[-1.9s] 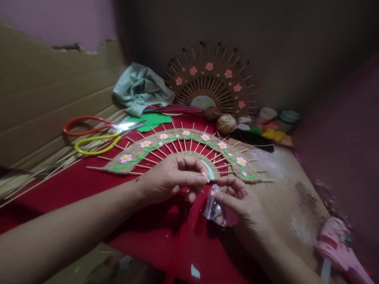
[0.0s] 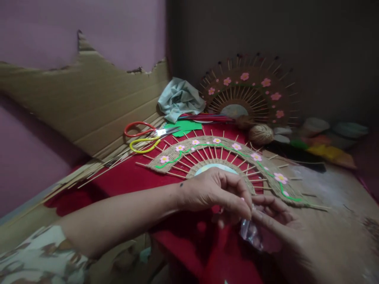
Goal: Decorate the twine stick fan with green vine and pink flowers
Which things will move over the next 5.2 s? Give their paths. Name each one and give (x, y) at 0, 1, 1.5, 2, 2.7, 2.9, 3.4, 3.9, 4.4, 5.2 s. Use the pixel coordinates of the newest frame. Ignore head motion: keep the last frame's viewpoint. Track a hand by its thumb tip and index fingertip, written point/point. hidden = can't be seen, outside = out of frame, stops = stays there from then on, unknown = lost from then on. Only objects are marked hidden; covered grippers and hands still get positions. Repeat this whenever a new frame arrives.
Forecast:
left hand: (252, 215)/(252, 209) (179, 176)/(182, 176) (152, 162)/(151, 163) (152, 161)/(154, 160) (153, 162)/(153, 160) (153, 163)/(151, 161) (152, 162)/(154, 162) (156, 165)/(159, 164) (147, 171)/(163, 164) (142, 176)/(159, 169)

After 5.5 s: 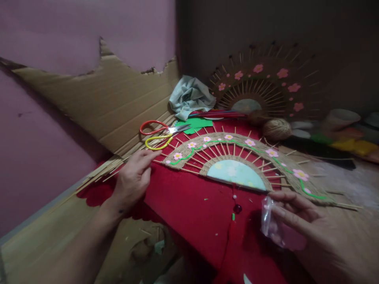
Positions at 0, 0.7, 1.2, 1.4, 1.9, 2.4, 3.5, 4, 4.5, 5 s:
small clear plastic bag of pink clay: (278, 226) (281, 227) (275, 227) (274, 222) (270, 214) (276, 226) (277, 234) (277, 231) (278, 234) (280, 238)
left hand: (151, 164)/(166, 155) (264, 211)/(268, 214) (269, 219)/(265, 213) (264, 210)/(262, 209) (256, 203)/(257, 198) (260, 210)/(265, 214) (269, 221)/(270, 232) (259, 211)/(269, 214) (271, 218)/(276, 226) (274, 225)/(271, 232)
right hand: (274, 210)/(272, 198) (282, 204)/(277, 197) (275, 205)/(270, 200) (275, 205)/(271, 198) (273, 206)/(274, 206) (276, 202)/(272, 205) (276, 203)/(280, 218) (277, 201)/(282, 216) (275, 201)/(278, 216) (270, 199)/(275, 213)

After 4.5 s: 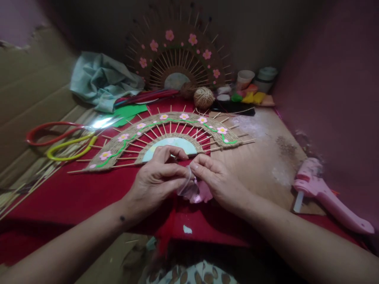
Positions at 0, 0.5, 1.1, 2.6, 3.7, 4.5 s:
small clear plastic bag of pink clay: (194, 188) (198, 189) (200, 189) (197, 185) (191, 179) (192, 188)
left hand: (190, 178)/(194, 182) (194, 182)/(194, 188) (192, 180)/(193, 185) (190, 179)/(194, 182) (182, 172)/(174, 175) (187, 146)/(182, 147)
right hand: (189, 163)/(194, 174) (188, 163)/(192, 172) (189, 162)/(193, 171) (190, 163)/(190, 170) (189, 164)/(188, 165) (183, 169)/(186, 170)

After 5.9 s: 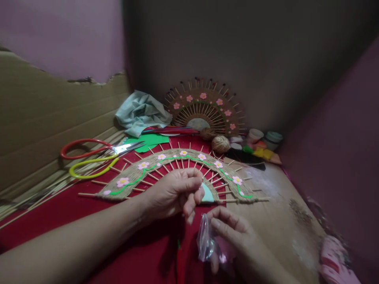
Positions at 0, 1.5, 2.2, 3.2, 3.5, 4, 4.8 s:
small clear plastic bag of pink clay: (210, 240) (210, 243) (211, 248) (211, 243) (212, 244) stops
left hand: (203, 179)/(203, 183) (205, 179)/(210, 187) (209, 194)/(214, 197) (205, 182)/(209, 192) (163, 170)/(162, 166) (139, 169)/(140, 169) (138, 177)/(142, 178)

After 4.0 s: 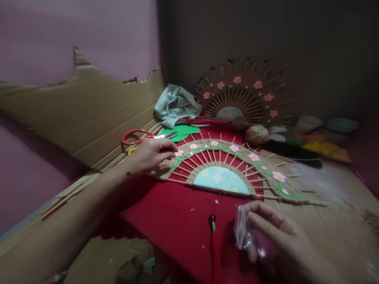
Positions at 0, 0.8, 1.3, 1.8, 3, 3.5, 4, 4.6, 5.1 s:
left hand: (176, 154)/(177, 155) (175, 161)/(177, 162) (180, 162)/(180, 162) (185, 172)/(182, 165) (173, 165)/(178, 163) (171, 163)/(178, 158) (172, 167)/(178, 164) (177, 161)/(182, 158) (187, 166)/(183, 161)

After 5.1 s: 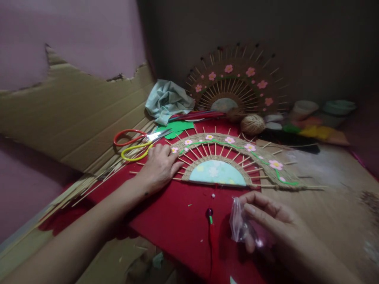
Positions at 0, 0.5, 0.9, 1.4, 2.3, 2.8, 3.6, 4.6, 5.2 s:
small clear plastic bag of pink clay: (245, 225) (245, 223) (250, 211) (277, 193) (266, 196) (257, 186) (267, 192) (263, 190) (256, 195)
left hand: (182, 162)/(178, 158) (172, 149)/(174, 148) (207, 169)/(212, 167) (264, 180)/(278, 163) (260, 186)/(252, 191) (239, 165)/(241, 184) (254, 191)/(249, 196) (255, 187)/(257, 189) (252, 189)/(257, 189)
right hand: (242, 204)/(237, 211) (242, 203)/(237, 209) (249, 213)/(243, 199) (272, 189)/(267, 174) (262, 183)/(253, 178) (265, 178)/(254, 185) (267, 183)/(262, 185) (270, 180)/(262, 185) (265, 183)/(251, 189)

